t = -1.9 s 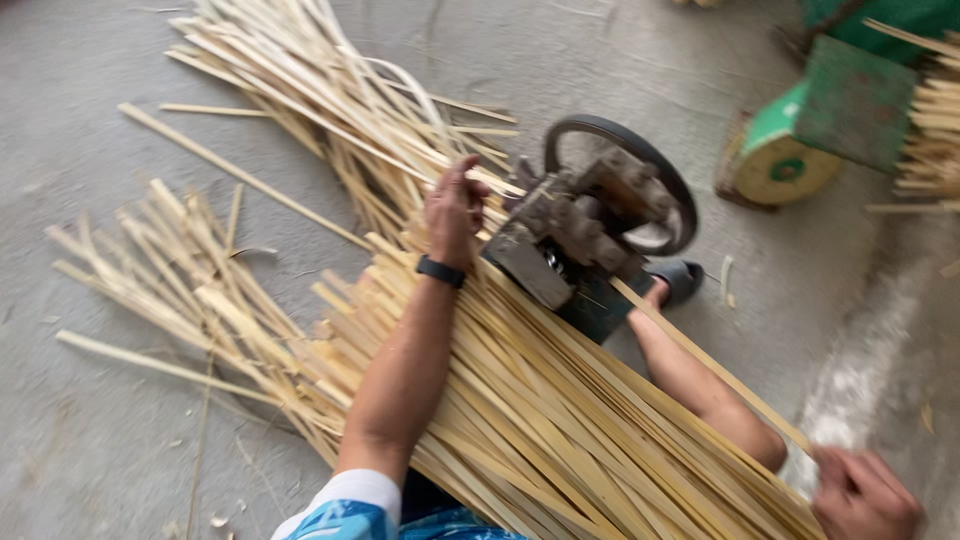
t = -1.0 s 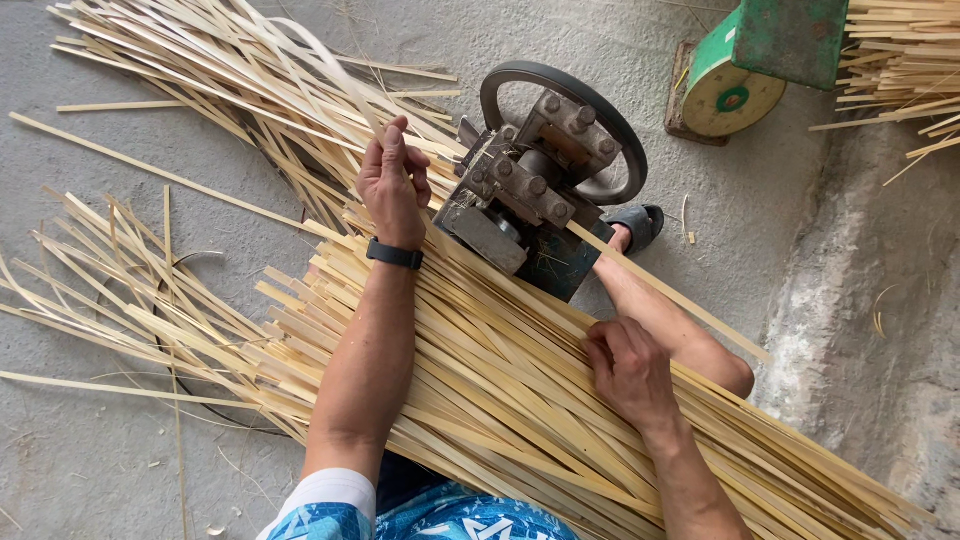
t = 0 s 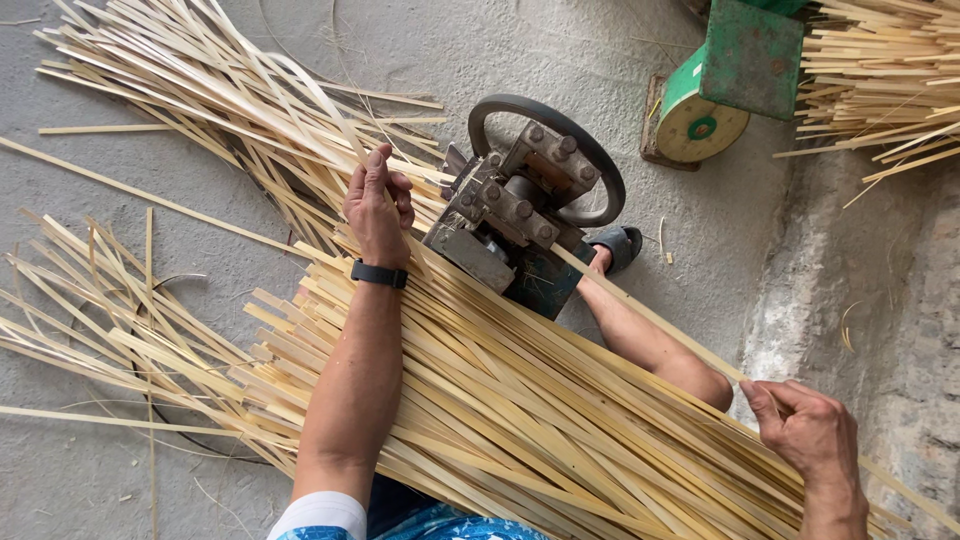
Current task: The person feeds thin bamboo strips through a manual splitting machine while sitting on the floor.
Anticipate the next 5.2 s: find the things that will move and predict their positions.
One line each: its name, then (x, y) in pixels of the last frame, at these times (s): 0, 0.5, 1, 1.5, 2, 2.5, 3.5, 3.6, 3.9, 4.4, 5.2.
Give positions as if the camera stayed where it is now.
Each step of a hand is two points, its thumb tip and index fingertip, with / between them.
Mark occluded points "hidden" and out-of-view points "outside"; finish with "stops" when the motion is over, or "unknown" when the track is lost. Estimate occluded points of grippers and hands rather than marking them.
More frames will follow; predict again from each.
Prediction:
few pale split bamboo strips: (333, 112) (345, 107) (351, 109) (356, 116) (355, 113) (358, 115) (368, 116) (368, 116) (363, 115) (365, 108) (371, 111)
thin bamboo strip: (750, 382) (690, 356) (581, 262) hidden hidden hidden hidden hidden hidden hidden hidden
thin bamboo strip: hidden hidden hidden (638, 388) (761, 401) (711, 360) hidden hidden hidden hidden hidden
thin bamboo strip: hidden hidden hidden hidden hidden hidden hidden hidden (709, 389) (713, 365) hidden
left hand: (377, 156)/(390, 147) (387, 159)/(402, 152) (391, 156)/(406, 152) (393, 156)/(405, 150) (394, 156)/(405, 149) (395, 157)/(409, 159) (402, 159)/(414, 161) (404, 160)/(416, 164) (399, 159)/(412, 159) (402, 157)/(415, 159) (407, 159)/(418, 161)
right hand: (740, 388)/(747, 390) (654, 343)/(664, 329) (572, 353)/(575, 343) (638, 400)/(650, 388) (758, 403)/(768, 407) (675, 341)/(677, 335) (592, 380)/(601, 375) (604, 382)/(612, 377) (719, 396)/(725, 391) (708, 366)/(713, 370) (734, 360)/(748, 366)

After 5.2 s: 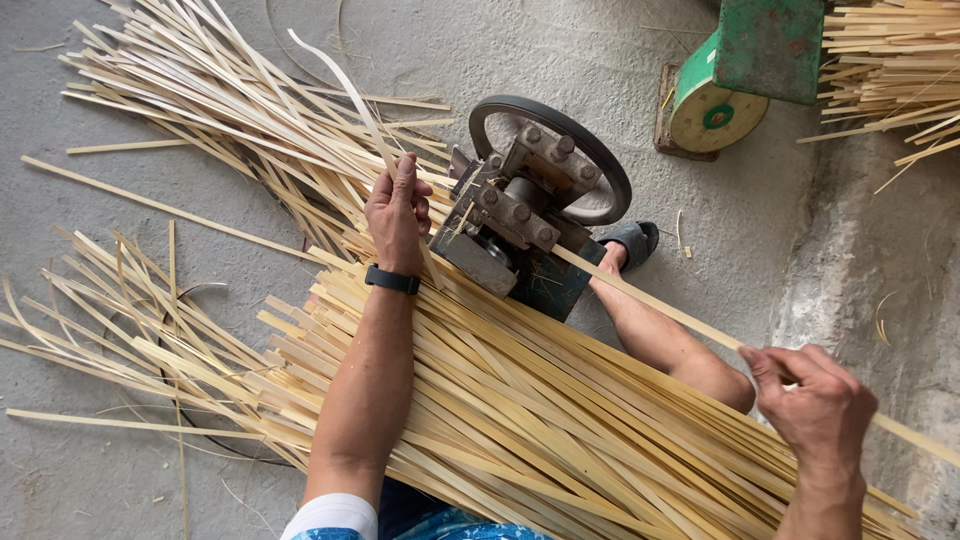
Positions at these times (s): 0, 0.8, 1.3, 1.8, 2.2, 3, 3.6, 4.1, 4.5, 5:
few pale split bamboo strips: (366, 117) (370, 130) (382, 127) (308, 90) (259, 131) outside (167, 437) (124, 422) stops
thin bamboo strip: (758, 357) (587, 283) (457, 191) hidden hidden hidden hidden hidden hidden hidden
thin bamboo strip: hidden hidden hidden hidden hidden hidden hidden (709, 356) (783, 381) (703, 345)
left hand: (404, 164)/(416, 165) (424, 167)/(418, 167) (441, 161)/(435, 167) (362, 117)/(359, 119) (276, 204)/(298, 185) outside (265, 408)/(245, 424) (194, 251)/(124, 243) (399, 119)/(395, 111) (401, 148)/(405, 145)
right hand: (749, 359)/(766, 366) (677, 351)/(684, 347) (674, 360)/(685, 359) (636, 379)/(642, 372) (599, 333)/(605, 311) (597, 321)/(606, 284) (617, 358)/(625, 348) (733, 387)/(740, 368) (793, 395)/(806, 390) (720, 368)/(729, 356)

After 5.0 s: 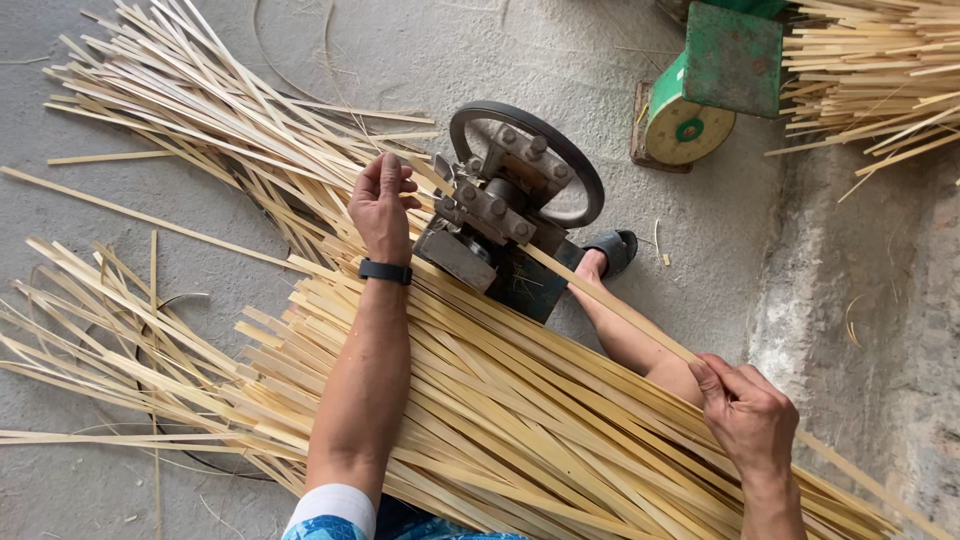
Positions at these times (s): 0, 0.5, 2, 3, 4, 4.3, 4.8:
thin bamboo strip: (682, 353) (547, 264) (314, 125) (357, 100) (256, 126) (242, 148) (293, 141)
thin bamboo strip: hidden hidden (629, 424) (645, 335) hidden hidden hidden
thin bamboo strip: hidden hidden hidden hidden (718, 392) (721, 382) (650, 338)
left hand: (391, 161)/(395, 158) (413, 157)/(417, 147) (349, 149)/(354, 131) (398, 155)/(414, 152) (311, 158)/(327, 145) (291, 163)/(309, 155) (342, 159)/(359, 178)
right hand: (699, 374)/(708, 363) (685, 363)/(692, 354) (672, 421)/(669, 417) (662, 351)/(669, 339) (698, 395)/(695, 384) (658, 357)/(662, 338) (641, 339)/(648, 333)

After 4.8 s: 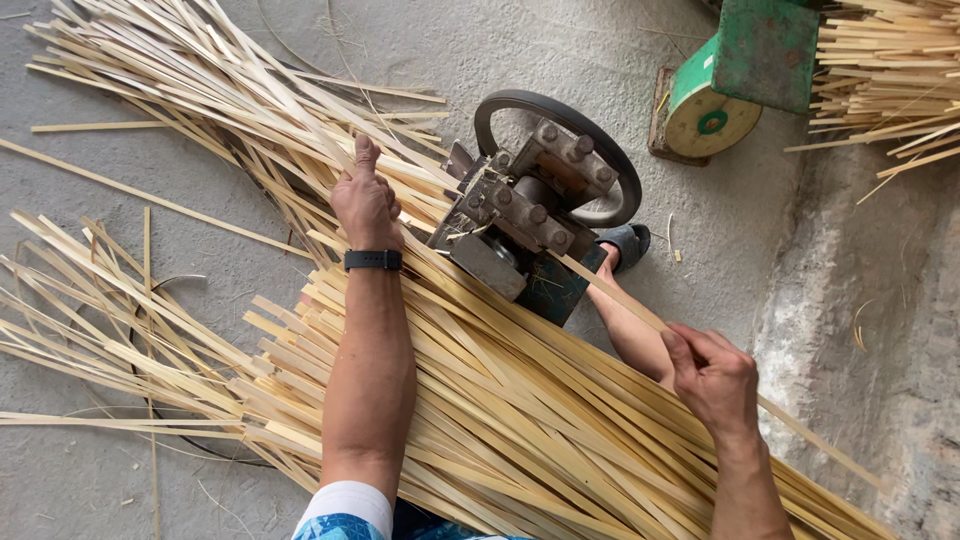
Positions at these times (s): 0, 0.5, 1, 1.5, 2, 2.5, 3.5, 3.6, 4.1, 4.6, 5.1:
thin bamboo strip: (307, 117) (321, 130) (271, 130) (304, 126) (318, 114) (324, 109) (346, 119) stops
thin bamboo strip: (667, 330) (578, 261) hidden hidden hidden hidden hidden hidden hidden hidden hidden
thin bamboo strip: hidden hidden hidden (694, 408) (771, 406) (704, 362) hidden hidden hidden hidden hidden
thin bamboo strip: hidden hidden hidden hidden hidden hidden (725, 414) (731, 412) (758, 395) (727, 366) (670, 333)
left hand: (360, 138)/(376, 158) (380, 159)/(383, 178) (327, 155)/(344, 146) (363, 142)/(377, 149) (365, 138)/(384, 133) (374, 135)/(397, 136) (385, 130)/(401, 138) stops
right hand: (665, 334)/(671, 326) (685, 388)/(692, 386) (652, 405)/(659, 389) (675, 410)/(677, 405) (823, 440)/(832, 448) (716, 377)/(722, 371) (667, 382)/(662, 377) (698, 398)/(694, 395) (790, 414)/(802, 425) (736, 375)/(740, 377) (701, 365)/(715, 354)

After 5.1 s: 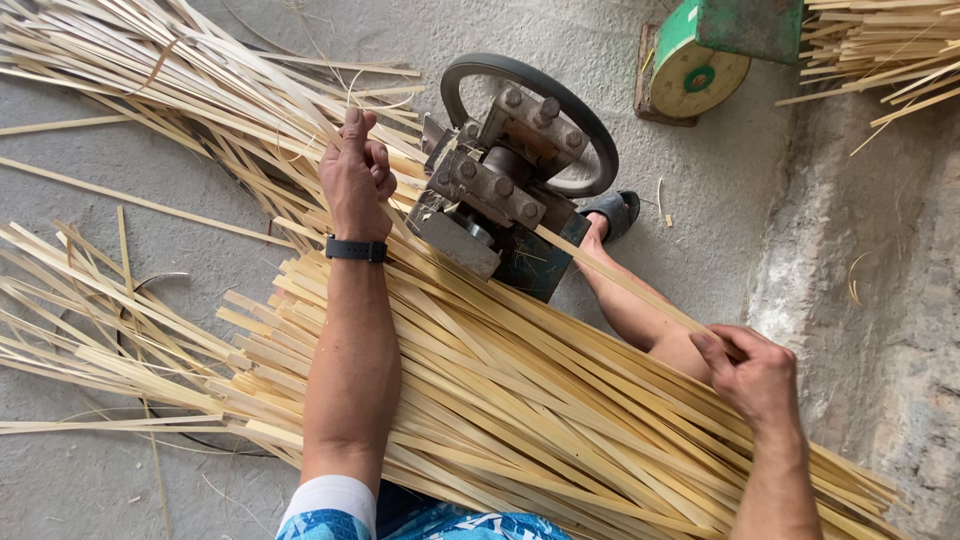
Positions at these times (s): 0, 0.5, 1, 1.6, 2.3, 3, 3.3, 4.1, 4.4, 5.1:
thin bamboo strip: (300, 99) (301, 101) (301, 98) (299, 99) (325, 86) (308, 90) (304, 90) (222, 86) outside (41, 431)
thin bamboo strip: hidden hidden (679, 383) (732, 346) (635, 290) hidden hidden hidden hidden hidden
thin bamboo strip: hidden hidden hidden hidden hidden (745, 366) (734, 350) (584, 245) hidden hidden
left hand: (350, 112)/(374, 117) (351, 112)/(372, 119) (353, 110)/(371, 119) (355, 112)/(370, 122) (382, 113)/(398, 110) (362, 111)/(378, 114) (362, 112)/(376, 125) (274, 110)/(274, 90) outside (193, 410)/(187, 442)
right hand: (692, 335)/(707, 323) (594, 351)/(598, 344) (673, 396)/(682, 390) (716, 349)/(729, 338) (678, 335)/(692, 322) (734, 358)/(739, 360) (672, 315)/(680, 315) (659, 328)/(682, 313) (572, 364)/(584, 336) (582, 317)/(595, 299)

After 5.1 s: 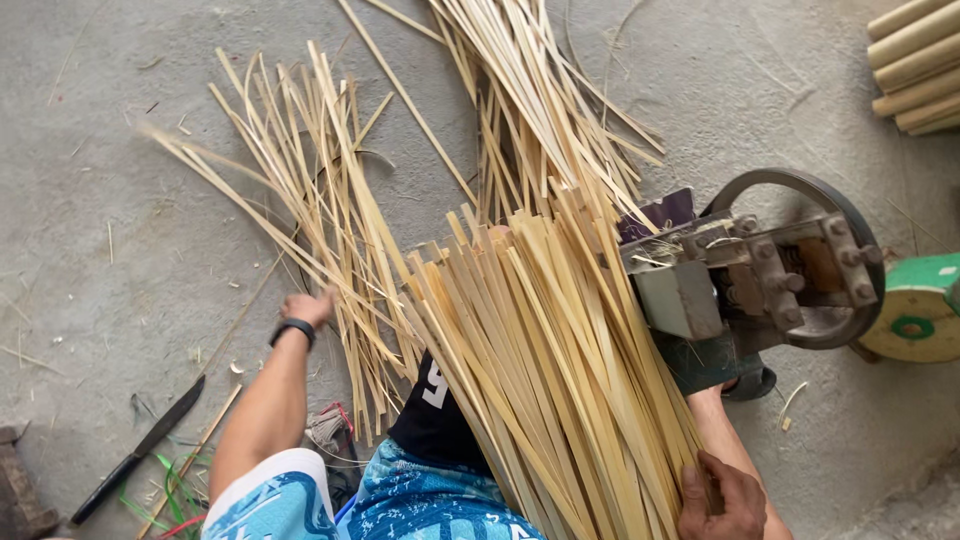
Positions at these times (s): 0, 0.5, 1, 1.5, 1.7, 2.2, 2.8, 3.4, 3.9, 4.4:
large bundle of yellow bamboo strips: (578, 413) (596, 406) (638, 385) (628, 428) (607, 417) (607, 413) (615, 369) (621, 358) (614, 367) (664, 493)
thin bamboo strip: (247, 210) (269, 218) stops
left hand: (329, 276)/(302, 294) (492, 350)/(478, 326) (576, 317)/(537, 276) (582, 308)/(509, 261) (524, 143)/(454, 119) (529, 244)/(504, 231) (616, 443)/(605, 417) (590, 440)/(603, 421) (581, 426)/(571, 404) (715, 348)/(733, 341)
right hand: (690, 466)/(708, 460) (651, 432)/(675, 415) (670, 460)/(708, 421) (662, 502)/(689, 439) (665, 504)/(684, 445) (660, 505)/(687, 444) (653, 411)/(690, 379) unknown

